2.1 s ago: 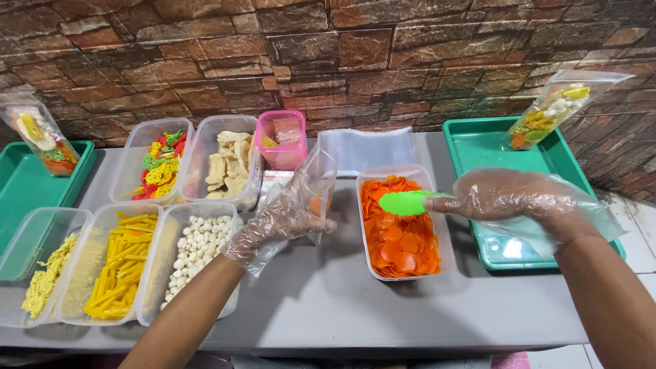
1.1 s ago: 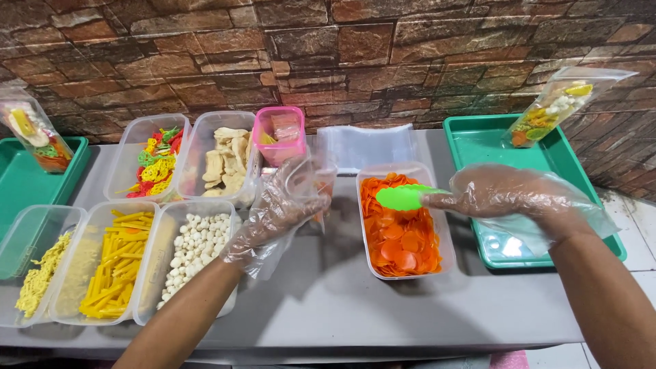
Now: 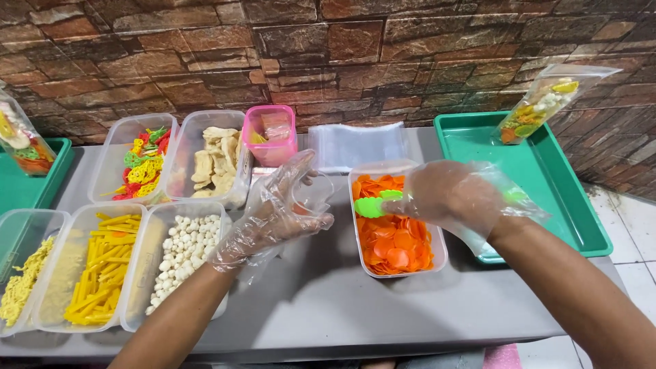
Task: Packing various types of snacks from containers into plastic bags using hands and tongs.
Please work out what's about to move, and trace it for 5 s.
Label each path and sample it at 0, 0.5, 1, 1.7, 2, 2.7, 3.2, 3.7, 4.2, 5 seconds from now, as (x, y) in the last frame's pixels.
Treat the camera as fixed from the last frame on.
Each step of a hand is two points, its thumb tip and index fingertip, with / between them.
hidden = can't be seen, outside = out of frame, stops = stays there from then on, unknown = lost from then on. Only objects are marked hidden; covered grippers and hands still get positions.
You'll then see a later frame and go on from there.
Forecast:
clear zip bag with a few snacks: (310, 195) (326, 202) (330, 206) (336, 211) (336, 213) (318, 199) (314, 195) (326, 191) (322, 183) (320, 181)
green-tipped metal tongs: (410, 204) (411, 202) (435, 197) (414, 205) (417, 201) (441, 199) (435, 197) (449, 192) (464, 186) (498, 207)
left hand: (331, 226)/(316, 163) (336, 232)/(326, 164) (341, 239)/(334, 172) (343, 246)/(345, 182) (342, 242)/(344, 201) (336, 215)/(319, 162) (320, 203)/(304, 146) (317, 216)/(325, 180) (304, 203)/(301, 207) (301, 205)/(293, 213)
right hand: (382, 218)/(428, 214) (385, 211)/(428, 214) (419, 200)/(454, 211) (398, 207)/(441, 208) (402, 199)/(446, 208) (423, 196)/(475, 198) (420, 193)/(463, 208) (431, 195)/(467, 211) (453, 206)/(475, 204) (473, 212)/(509, 228)

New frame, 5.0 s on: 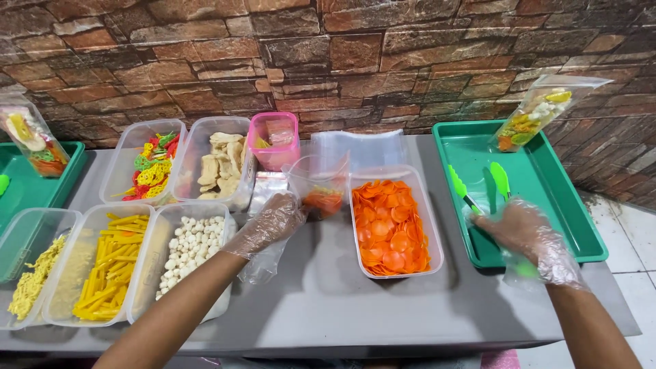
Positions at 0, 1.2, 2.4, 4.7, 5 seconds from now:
clear zip bag with a few snacks: (321, 186) (333, 167) (366, 152) (376, 160) (376, 158)
clear tub of orange round chips: (394, 223) (411, 239) (360, 237) (308, 218) (283, 201)
left hand: (302, 208)/(294, 216) (318, 192)/(313, 195) (337, 204)/(359, 189) (284, 255)/(307, 244) (255, 255)/(265, 251)
right hand: (468, 217)/(503, 232) (432, 239)/(429, 247) (380, 183)/(381, 179) (387, 178)/(388, 180) (387, 178)/(388, 181)

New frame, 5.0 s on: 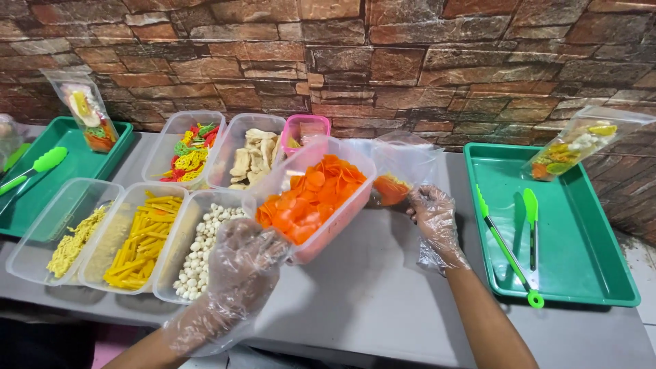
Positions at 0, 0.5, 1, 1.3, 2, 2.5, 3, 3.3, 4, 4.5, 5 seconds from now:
clear zip bag with a few snacks: (403, 170) (402, 171) (402, 169) (403, 169) (402, 170) (402, 170) (401, 171) (399, 171) (394, 194) (390, 187) (390, 188)
clear tub of orange round chips: (311, 200) (166, 129) (95, 123) (109, 133) (126, 149) (131, 149) (136, 146) stops
left hand: (276, 249)/(286, 246) (153, 162)/(150, 179) (95, 170)/(104, 166) (101, 173)/(108, 165) (120, 189)/(124, 180) (134, 180)/(125, 182) (231, 164)/(223, 163) (362, 192)/(345, 179) (380, 185)/(373, 190) (367, 189)/(364, 187) (371, 183)/(367, 186)

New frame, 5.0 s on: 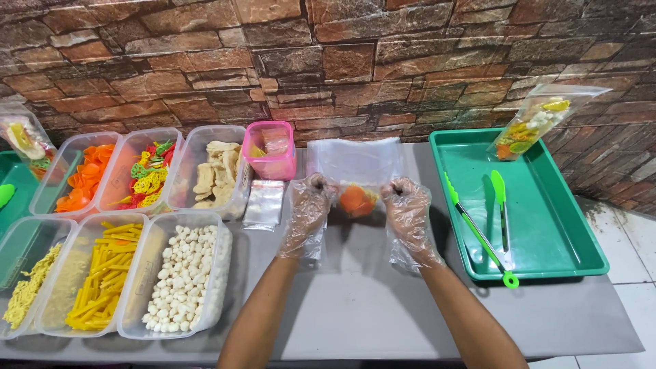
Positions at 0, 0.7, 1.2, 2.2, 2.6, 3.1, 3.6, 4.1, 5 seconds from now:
clear zip bag with a few snacks: (358, 186) (355, 184) (356, 183) (357, 183) (358, 180) (373, 196) (373, 192) (358, 170) (361, 172)
left hand: (339, 183)/(335, 187) (335, 182)/(334, 187) (336, 203)/(331, 203) (339, 206)/(338, 206) (346, 208)/(340, 207) (367, 228)/(356, 218) (372, 220)/(364, 195) (344, 190)/(340, 189) (344, 199)/(344, 193)
right hand: (381, 184)/(385, 189) (380, 183)/(384, 193) (373, 197)/(376, 194) (370, 204)/(371, 202) (375, 197)/(377, 192) (365, 196)/(367, 190) (406, 190)/(414, 185) (384, 185)/(380, 183) (381, 192)/(380, 186)

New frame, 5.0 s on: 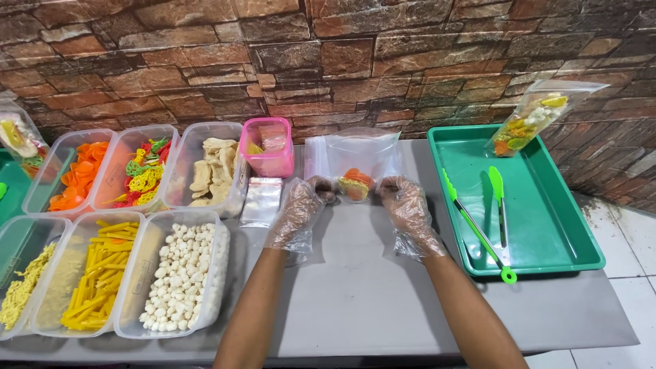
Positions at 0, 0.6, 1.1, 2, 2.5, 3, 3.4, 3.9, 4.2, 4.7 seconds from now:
clear zip bag with a few snacks: (359, 168) (364, 164) (364, 164) (365, 165) (364, 165) (364, 166) (363, 168) (379, 152) (404, 135) (426, 126)
clear tub of multicolored lattice snacks: (138, 169) (138, 169) (138, 169) (132, 165) (126, 166) (133, 152) (239, 192) (310, 215) (337, 222) (336, 228)
left hand: (342, 196)/(342, 189) (282, 145)/(279, 147) (173, 185)/(169, 186) (150, 206)/(144, 200) (111, 201)/(126, 193) (116, 199)/(139, 200) (201, 256)/(226, 245) (290, 274)/(307, 269) (348, 278)/(350, 276) (306, 227)/(294, 203)
right hand: (379, 188)/(378, 183) (388, 180)/(388, 179) (387, 180)/(386, 179) (385, 179)/(384, 183) (387, 180)/(383, 186) (389, 181)/(389, 168) (377, 183)/(380, 180) (396, 179)/(395, 180) (413, 175)/(408, 177) (422, 168)/(422, 170)

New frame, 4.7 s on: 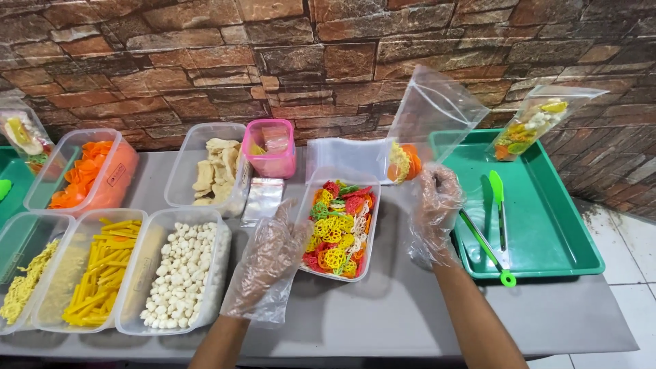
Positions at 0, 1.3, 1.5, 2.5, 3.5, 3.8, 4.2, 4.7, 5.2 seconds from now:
clear zip bag with a few snacks: (427, 128) (351, 169) (328, 184) (314, 208) (321, 219) stops
green-tipped metal tongs: (484, 223) (484, 223) (484, 223) (484, 223) (484, 223) (478, 214) (481, 199) (426, 230) (416, 228)
clear tub of multicolored lattice snacks: (337, 227) (379, 223) stops
left hand: (307, 227)/(296, 203) (372, 182)/(325, 115) (351, 211)/(341, 160) (329, 233)/(319, 192) (331, 253)/(327, 200) (331, 255)/(328, 200) (330, 253)/(328, 190) (331, 253)/(330, 192) (335, 253)/(332, 196)
right hand: (424, 170)/(423, 172) (346, 217)/(346, 202) (369, 212)/(367, 183) (390, 202)/(389, 189) (452, 202)/(470, 191) (454, 221)/(506, 193) (475, 213)/(486, 189) (415, 230)/(474, 243) (410, 232)/(451, 247)

